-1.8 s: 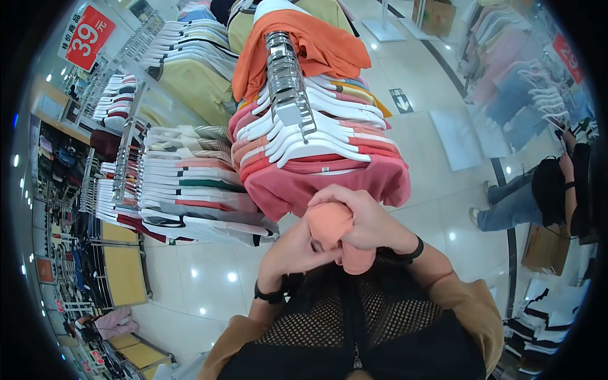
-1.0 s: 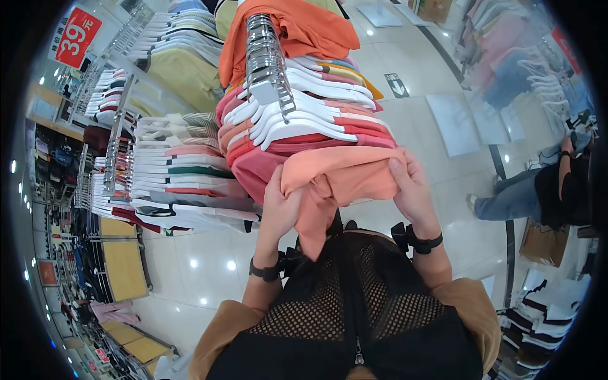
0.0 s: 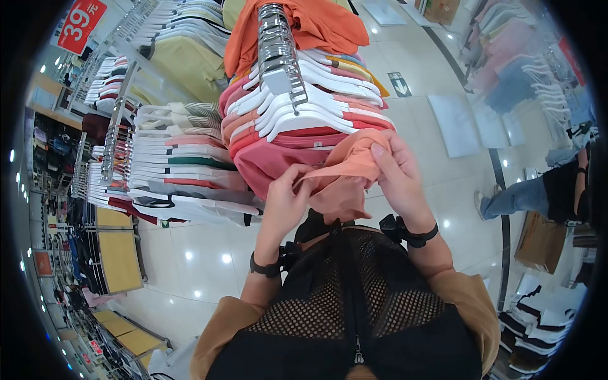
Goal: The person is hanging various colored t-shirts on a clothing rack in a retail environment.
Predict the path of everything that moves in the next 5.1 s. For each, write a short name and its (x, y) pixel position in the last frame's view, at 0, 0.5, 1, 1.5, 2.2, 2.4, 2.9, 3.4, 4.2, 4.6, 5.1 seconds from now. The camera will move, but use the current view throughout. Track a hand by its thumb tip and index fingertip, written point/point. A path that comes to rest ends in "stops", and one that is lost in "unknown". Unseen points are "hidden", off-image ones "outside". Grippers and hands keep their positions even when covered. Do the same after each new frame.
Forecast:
salmon pink t-shirt: (344, 176) (328, 176) (293, 201) (278, 195) (270, 191) (270, 187) (291, 188) (302, 184) (289, 190) (307, 189) (330, 193)
white plastic hanger: hidden hidden hidden hidden (477, 66) (454, 130) (339, 164) (334, 157) (261, 163) (300, 165) (316, 158)
left hand: (310, 175)/(311, 170) (262, 174)/(260, 162) (267, 170)/(272, 166) (254, 165)/(253, 151) (240, 150)/(234, 150) (242, 143)/(239, 147) (271, 144)/(271, 150) (302, 164)/(292, 146) (209, 163)/(210, 160) (269, 165)/(265, 162) (289, 170)/(271, 169)
right hand: (373, 145)/(358, 138) (409, 141)/(402, 147) (346, 89)/(352, 86) (343, 84)/(345, 76) (512, 152)/(509, 138) (497, 179)/(491, 169) (368, 187)/(363, 173) (353, 181)/(344, 171) (366, 173)/(378, 170) (369, 178)/(385, 171) (376, 173)/(376, 161)

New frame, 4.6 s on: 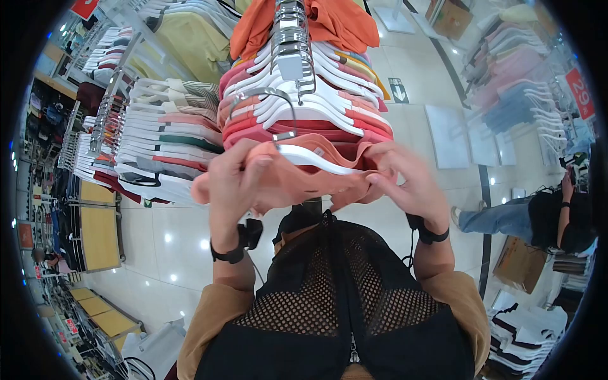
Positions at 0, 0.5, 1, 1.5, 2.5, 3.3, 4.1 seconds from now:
salmon pink t-shirt: (304, 180) (325, 188) (322, 189) (324, 186) (320, 184) (331, 165) (304, 161)
white plastic hanger: (299, 155) (315, 150) (329, 153) (348, 150) (341, 140) (347, 126) (304, 110)
left hand: (268, 152)/(263, 148) (285, 160)/(266, 156) (288, 151)/(275, 156) (281, 154)/(265, 148) (290, 128)/(271, 112) (308, 85)/(294, 58) (264, 79)/(257, 57)
right hand: (368, 177)/(384, 171) (374, 173)/(375, 161) (364, 171)/(369, 160) (378, 164)/(383, 155) (367, 156)/(371, 145) (374, 140)/(377, 131) (338, 125)/(325, 103)

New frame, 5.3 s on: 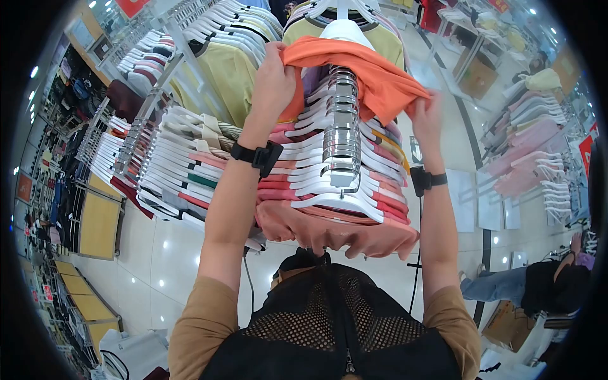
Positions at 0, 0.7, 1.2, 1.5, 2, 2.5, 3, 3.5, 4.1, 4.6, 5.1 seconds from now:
orange t-shirt: (347, 68) (352, 331) (290, 298) (292, 291) (331, 290) (319, 299) (326, 293) (343, 303) (349, 295) (332, 290) (319, 297)
left hand: (291, 58)/(283, 47) (207, 172)/(171, 160) (231, 241)/(212, 228) (235, 233)/(229, 221) (328, 285)/(324, 254) (271, 237)/(281, 236) (260, 227)/(272, 229) (326, 267)/(329, 255) (336, 279)/(336, 245) (263, 246)/(274, 231) (278, 251)/(285, 241)
right hand: (423, 93)/(424, 90) (478, 274)/(481, 252) (370, 293)/(369, 272) (388, 283)/(383, 271) (355, 248)/(344, 231) (358, 298)/(358, 244) (383, 258)/(376, 253) (350, 272)/(348, 261) (366, 253)/(357, 245) (369, 263)/(365, 252) (386, 168)/(384, 155)

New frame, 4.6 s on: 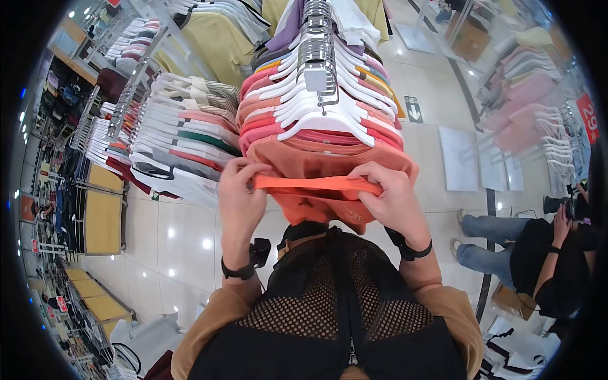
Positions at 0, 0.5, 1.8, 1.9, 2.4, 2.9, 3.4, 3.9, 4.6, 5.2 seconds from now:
orange t-shirt: (318, 197) (306, 202) (284, 197) (286, 193) (301, 196) (307, 180) (297, 204) (289, 199) (320, 208) (316, 206)
white plastic hanger: hidden hidden (467, 151) (465, 171) (365, 201) (351, 199) (328, 198) (268, 170) (324, 191) (334, 188)
left hand: (250, 181)/(260, 163) (264, 179)/(270, 167) (253, 167)/(257, 163) (255, 164)/(259, 157) (290, 169)/(287, 156) (334, 198)/(324, 168) (292, 197)/(280, 183) (243, 174)/(232, 168) (274, 174)/(264, 175) (268, 164)/(260, 181)
right hand: (364, 187)/(358, 174) (369, 88)/(366, 78) (487, 184)/(484, 177) (480, 198)/(477, 192) (384, 220)/(382, 211) (348, 206)/(342, 196) (355, 197)/(344, 199) (363, 201)/(369, 193) (344, 213)/(351, 207) (356, 197)/(359, 185)

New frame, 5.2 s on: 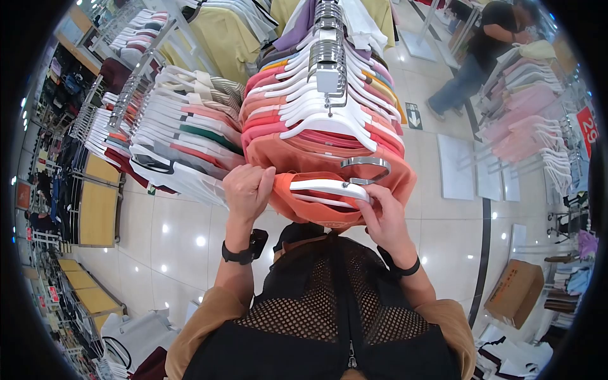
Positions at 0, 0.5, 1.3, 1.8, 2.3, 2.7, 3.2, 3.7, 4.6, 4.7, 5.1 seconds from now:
orange t-shirt: (318, 206) (321, 207) (335, 202) (338, 195) (336, 177) (329, 164) stops
white t-shirt: (359, 24) (359, 24) (359, 24) (359, 24) (359, 24) (359, 24) (359, 24) outside (344, 11) (358, 27) outside
white plastic hanger: (337, 189) (340, 186) (353, 177) (350, 169) (346, 141) (340, 119) (329, 122) stops
left hand: (272, 162)/(263, 179) (277, 164)/(270, 156) (283, 164)/(277, 160) (325, 122)/(298, 84) (327, 112)/(305, 71) (313, 105)/(305, 65) (307, 96)/(303, 69) (285, 95)/(283, 69) (295, 20)/outside (291, 22)/(292, 4) outside
right hand: (358, 199)/(363, 187) (366, 198)/(370, 187) (379, 188)/(382, 180) (376, 180)/(379, 172) (372, 154)/(374, 146) (363, 136)/(367, 126) (386, 104)/(386, 95) (354, 17)/(361, 5) outside (370, 22)/outside (419, 8)/outside

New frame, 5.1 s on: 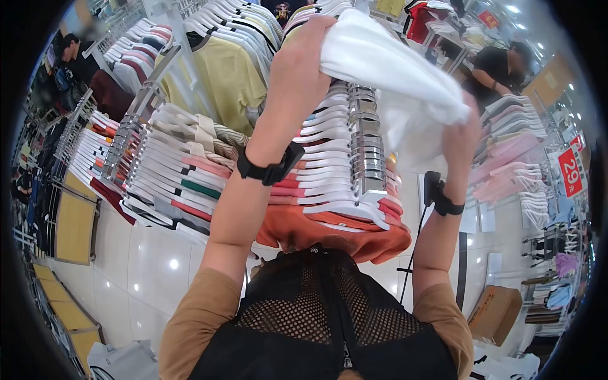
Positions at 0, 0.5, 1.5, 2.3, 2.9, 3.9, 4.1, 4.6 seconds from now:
white t-shirt: (399, 85) (387, 254) (331, 266) (356, 282) (352, 268) (344, 249) (366, 262) (327, 252)
left hand: (329, 50)/(333, 22) (332, 272)/(323, 248) (315, 268)/(326, 245) (358, 295)/(362, 276) (336, 273)/(350, 261) (338, 258)/(326, 230) (379, 282)/(384, 257) (327, 260)/(332, 248)
right hand: (452, 105)/(453, 86) (381, 200)/(413, 174) (367, 293)/(365, 272) (369, 297)/(367, 284) (383, 272)/(382, 265) (412, 253)/(408, 248) (389, 276)/(387, 271) (367, 265)/(368, 262)

